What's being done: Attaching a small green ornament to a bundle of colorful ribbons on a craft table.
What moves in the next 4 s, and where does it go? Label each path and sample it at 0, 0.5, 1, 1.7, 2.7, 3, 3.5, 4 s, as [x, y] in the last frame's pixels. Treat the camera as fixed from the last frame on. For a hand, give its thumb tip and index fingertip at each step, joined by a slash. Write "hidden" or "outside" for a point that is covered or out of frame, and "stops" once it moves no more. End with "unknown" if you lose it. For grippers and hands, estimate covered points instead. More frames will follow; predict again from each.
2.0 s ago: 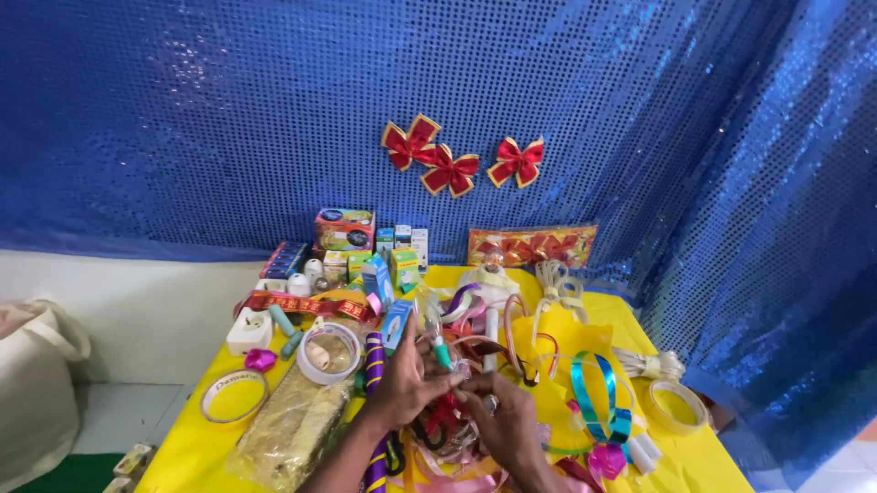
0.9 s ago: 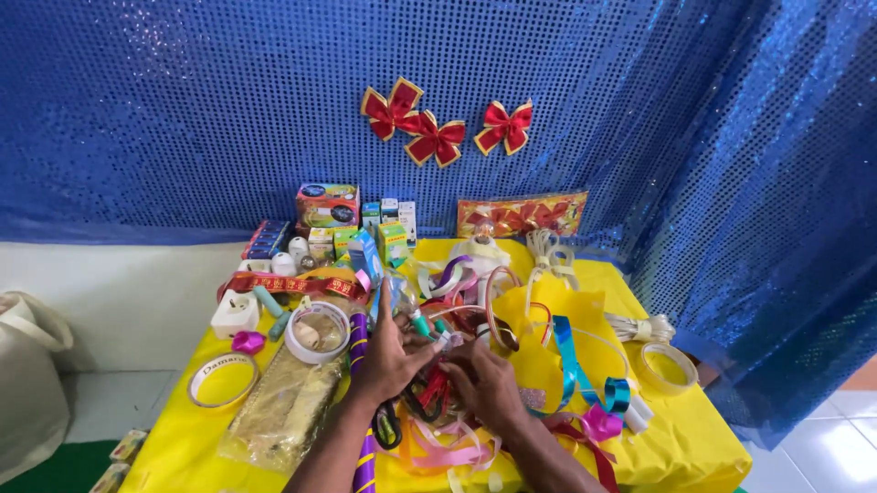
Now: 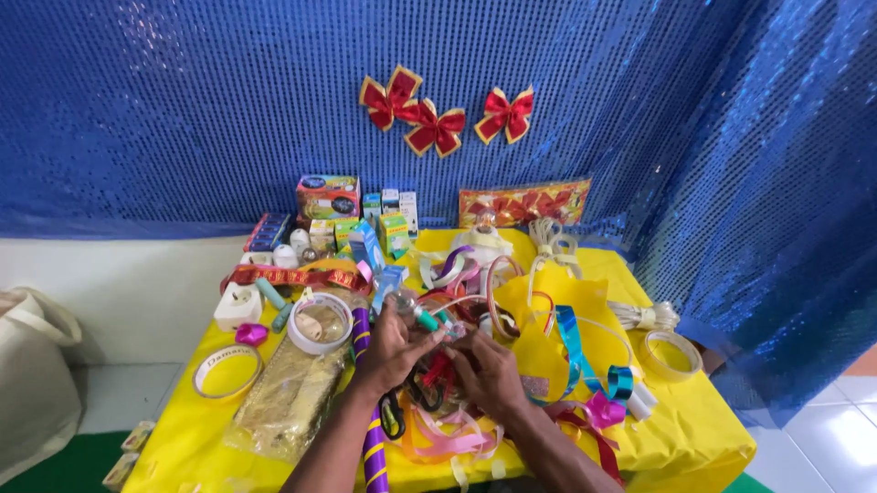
left hand: [443, 333]/[410, 288] [445, 336]/[406, 272] [438, 327]/[395, 271] [444, 338]/[405, 274] stops

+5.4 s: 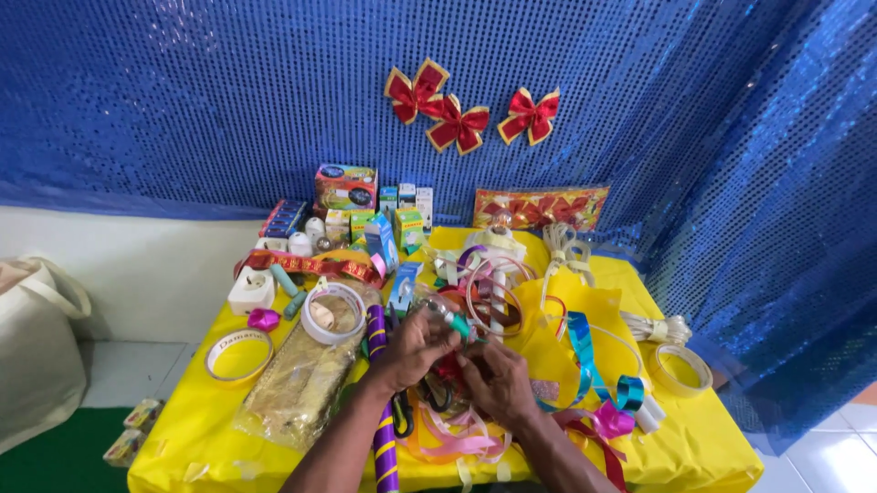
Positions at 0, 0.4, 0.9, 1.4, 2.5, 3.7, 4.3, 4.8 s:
green bulb ornament with ribbons: [459, 326] [448, 318] [437, 309] [445, 316] stops
left hand: [461, 338]/[460, 319] [460, 332]/[436, 282] [450, 322]/[424, 278] [459, 333]/[428, 275] [457, 330]/[435, 276] stops

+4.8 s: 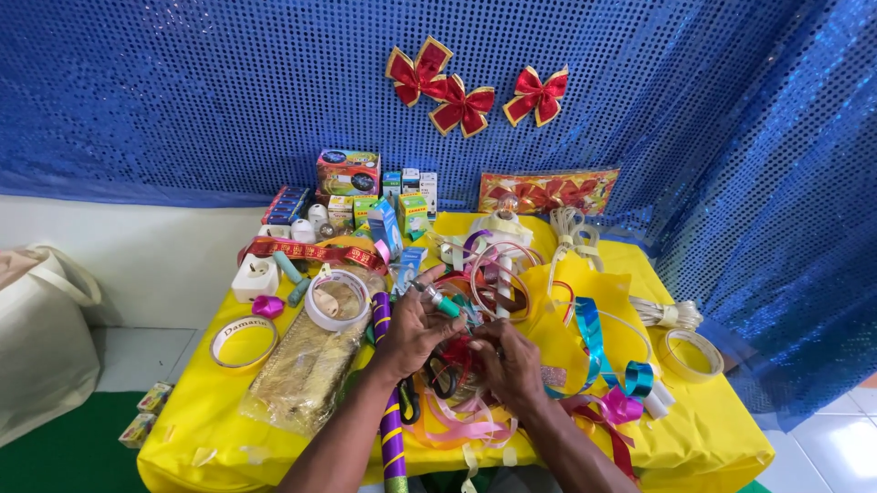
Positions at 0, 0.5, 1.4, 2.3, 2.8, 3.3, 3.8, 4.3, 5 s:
green bulb ornament with ribbons: [449, 307] [448, 305] [455, 308] [450, 303] [441, 293] [437, 291] [443, 295] [443, 297] [449, 301]
left hand: [463, 319]/[444, 266] [463, 319]/[444, 267] [466, 325]/[461, 292] [463, 319]/[450, 289] [459, 314]/[440, 286] [454, 314]/[436, 279] [460, 318]/[442, 281] [461, 319]/[442, 282] [466, 324]/[450, 279]

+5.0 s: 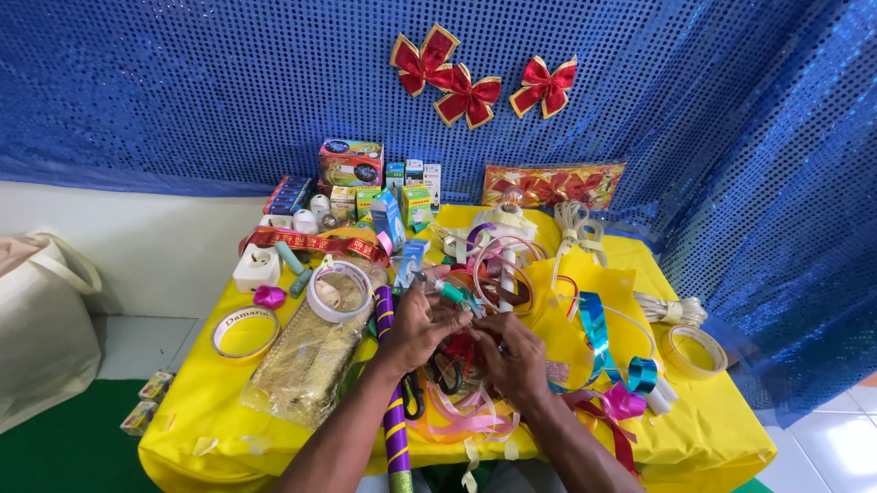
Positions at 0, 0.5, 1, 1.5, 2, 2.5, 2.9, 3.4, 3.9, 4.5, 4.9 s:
left hand: [469, 317]/[453, 271] [466, 314]/[444, 266] [469, 319]/[448, 266] [458, 304]/[437, 263] [468, 316]/[448, 266] [465, 315]/[447, 267] [458, 307]/[437, 264] [468, 319]/[450, 268] [459, 309]/[440, 264] [465, 315]/[453, 270] [461, 309]/[445, 267]
right hand: [472, 335]/[477, 326] [476, 332]/[475, 320] [477, 331]/[472, 329] [486, 334]/[483, 342] [477, 332]/[478, 321] [485, 330]/[480, 331] [492, 329]/[485, 335] [482, 329]/[476, 325] [488, 336]/[485, 337] [472, 334]/[475, 334] [482, 331]/[486, 327]

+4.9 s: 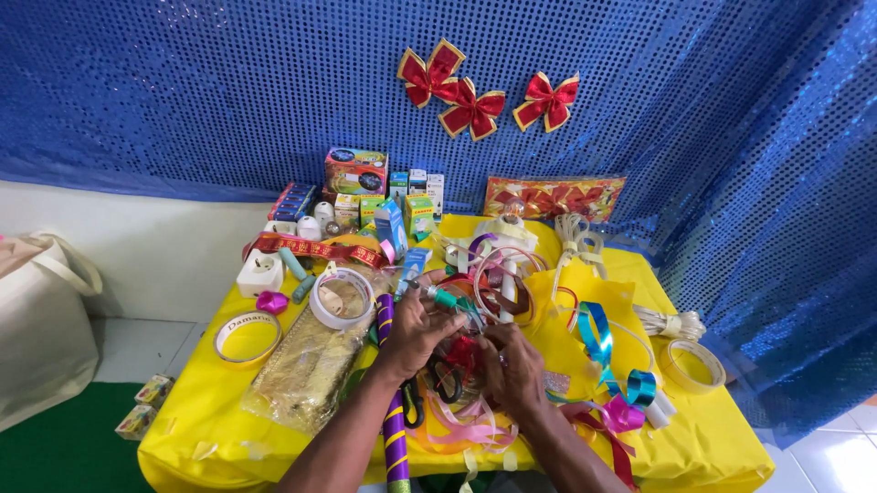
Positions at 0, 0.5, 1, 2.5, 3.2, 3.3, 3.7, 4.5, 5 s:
left hand: [463, 318]/[447, 276] [469, 329]/[460, 284] [465, 321]/[454, 284] [467, 317]/[470, 323] stops
right hand: [482, 341]/[487, 336] [482, 341]/[478, 343] [479, 340]/[486, 334] [475, 344]/[481, 330] [474, 344]/[482, 336] [474, 344]/[482, 334] [474, 344]/[479, 326] [472, 347]/[476, 322] [469, 350]/[470, 324]

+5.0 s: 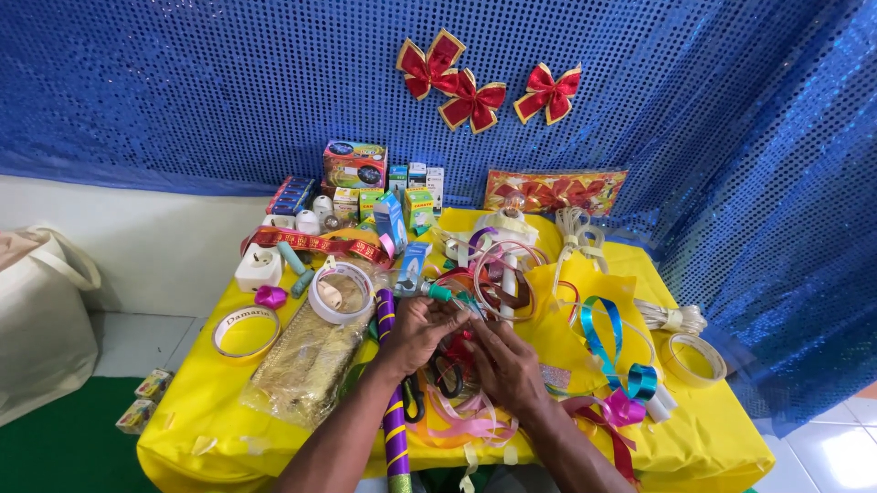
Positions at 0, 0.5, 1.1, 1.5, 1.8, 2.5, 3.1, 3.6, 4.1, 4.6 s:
green bulb ornament with ribbons: [440, 293] [438, 297] [446, 306] [449, 312] [450, 311] [442, 296] [448, 301] [450, 303] [445, 296] [445, 296]
right hand: [469, 345]/[471, 318] [481, 336]/[485, 327] [485, 336]/[487, 334] [484, 338]/[483, 334] [484, 337]/[486, 337] [494, 332]/[487, 329] [478, 341]/[482, 328] [478, 338]/[479, 332] [482, 338]/[482, 335] [478, 337]/[486, 336]

